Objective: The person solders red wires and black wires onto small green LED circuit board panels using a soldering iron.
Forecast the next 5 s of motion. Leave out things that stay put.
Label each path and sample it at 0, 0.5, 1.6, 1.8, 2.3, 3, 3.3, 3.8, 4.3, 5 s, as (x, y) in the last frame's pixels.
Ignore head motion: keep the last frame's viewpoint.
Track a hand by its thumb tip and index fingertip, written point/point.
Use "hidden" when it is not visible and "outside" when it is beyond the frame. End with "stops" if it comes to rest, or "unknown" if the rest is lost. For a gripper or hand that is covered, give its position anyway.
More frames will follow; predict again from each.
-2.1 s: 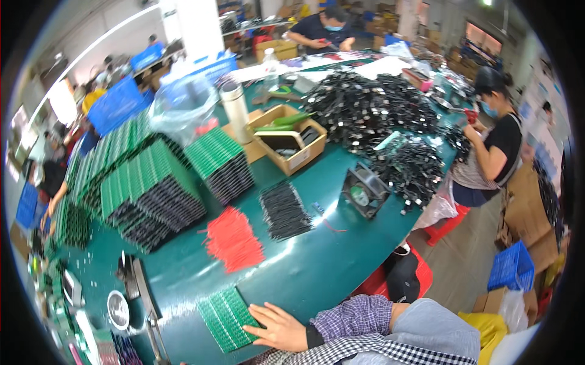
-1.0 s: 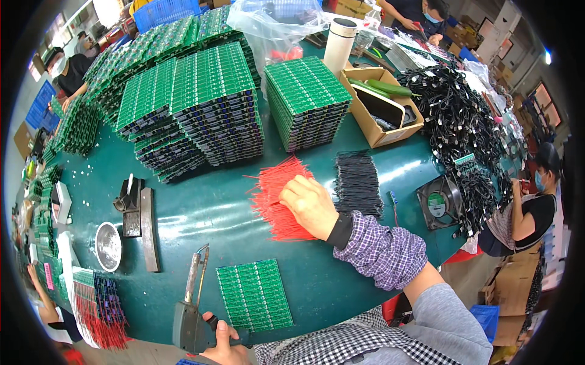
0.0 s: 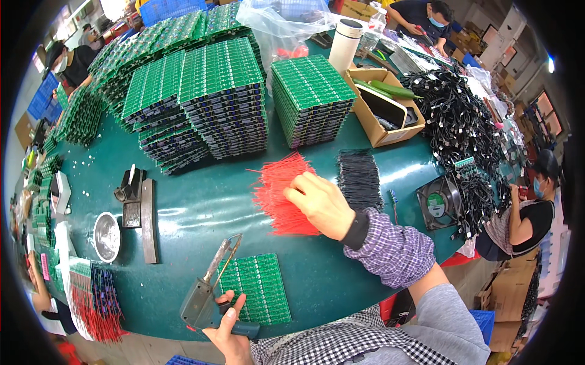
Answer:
soldering iron with dark green handle: (201, 294) (205, 301) (240, 320) (243, 320) (246, 319) (244, 324) (243, 325) (242, 327) (246, 322) (240, 323)
small bunch of red wires: (286, 193) (284, 233) (279, 256) stops
left hand: (232, 310)/(206, 292) (236, 316)/(214, 302) (255, 331)/(239, 322) (259, 331)/(241, 322) (262, 329)/(247, 321) (252, 334)/(238, 327) (258, 332)/(241, 321) (256, 335)/(238, 325) (256, 334)/(244, 327) (258, 332)/(242, 322)
right hand: (300, 204)/(293, 196) (306, 255)/(306, 246) (294, 262)/(283, 251) stops

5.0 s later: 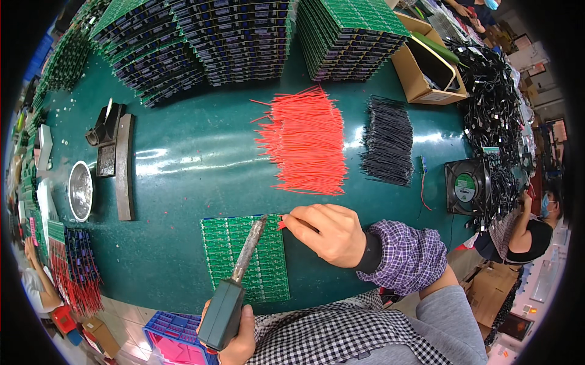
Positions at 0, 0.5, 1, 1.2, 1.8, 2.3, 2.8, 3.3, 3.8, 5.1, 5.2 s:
soldering iron with dark green handle: (228, 295) (115, 303) (118, 288) (183, 301) (234, 301) (237, 299) (239, 297) (235, 299) (236, 298) (230, 299) (230, 299)
left hand: (248, 307)/(229, 294) (142, 305)/(119, 301) (151, 297)/(123, 288) (206, 313)/(175, 301) (252, 314)/(234, 303) (256, 313)/(238, 300) (256, 311)/(240, 299) (254, 313)/(239, 300) (256, 313)/(241, 300) (251, 313)/(231, 299) (254, 313)/(234, 298)

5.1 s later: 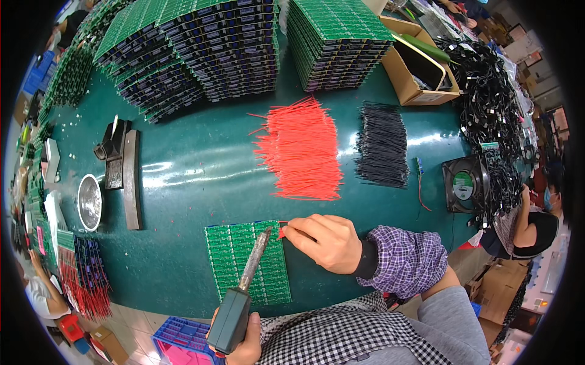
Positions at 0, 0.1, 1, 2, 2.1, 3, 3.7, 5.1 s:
soldering iron with dark green handle: (236, 302) (235, 302) (240, 307) (240, 311) (241, 311) (241, 312) (247, 309) (244, 315)
small bunch of red wires: (282, 234) (282, 233) (283, 239) (284, 238) (284, 238) (286, 245) hidden (286, 252)
left hand: (255, 315)/(237, 302) (258, 315)/(239, 301) (258, 318)/(240, 308) (257, 321)/(241, 312) (254, 321)/(236, 312) (260, 322)/(244, 312) (265, 321)/(249, 312) (262, 325)/(246, 317)
right hand: (296, 238)/(292, 229) (296, 238)/(292, 229) (299, 245)/(293, 235) (299, 244)/(291, 234) (299, 244)/(291, 234) (301, 250)/(295, 241) unknown

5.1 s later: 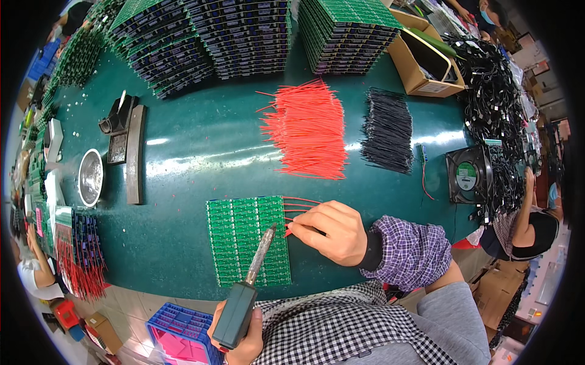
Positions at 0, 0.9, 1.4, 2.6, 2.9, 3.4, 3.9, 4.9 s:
right hand: (303, 235)/(297, 227) (303, 237)/(296, 227) (301, 236)/(297, 228) (303, 239)/(296, 232) (304, 240)/(298, 231) (303, 240)/(298, 232) (306, 247)/(299, 238) unknown

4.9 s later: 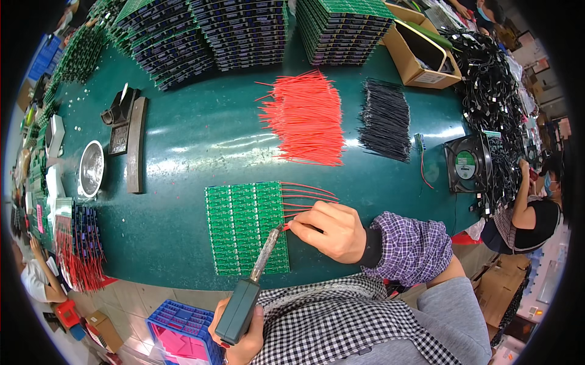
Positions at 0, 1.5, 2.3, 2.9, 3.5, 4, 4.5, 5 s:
small bunch of red wires: hidden (287, 227) (286, 227) (286, 230) (286, 233) (285, 232) (286, 232) (287, 239)

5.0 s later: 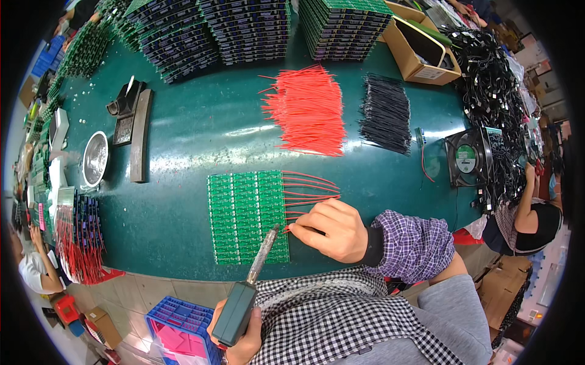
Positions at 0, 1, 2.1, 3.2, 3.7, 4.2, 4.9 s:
left hand: (257, 309)/(243, 298) (255, 309)/(242, 302) (255, 311)/(243, 303) (253, 315)/(238, 308) (247, 317)/(229, 309) (255, 317)/(239, 309) (250, 318)/(231, 311)

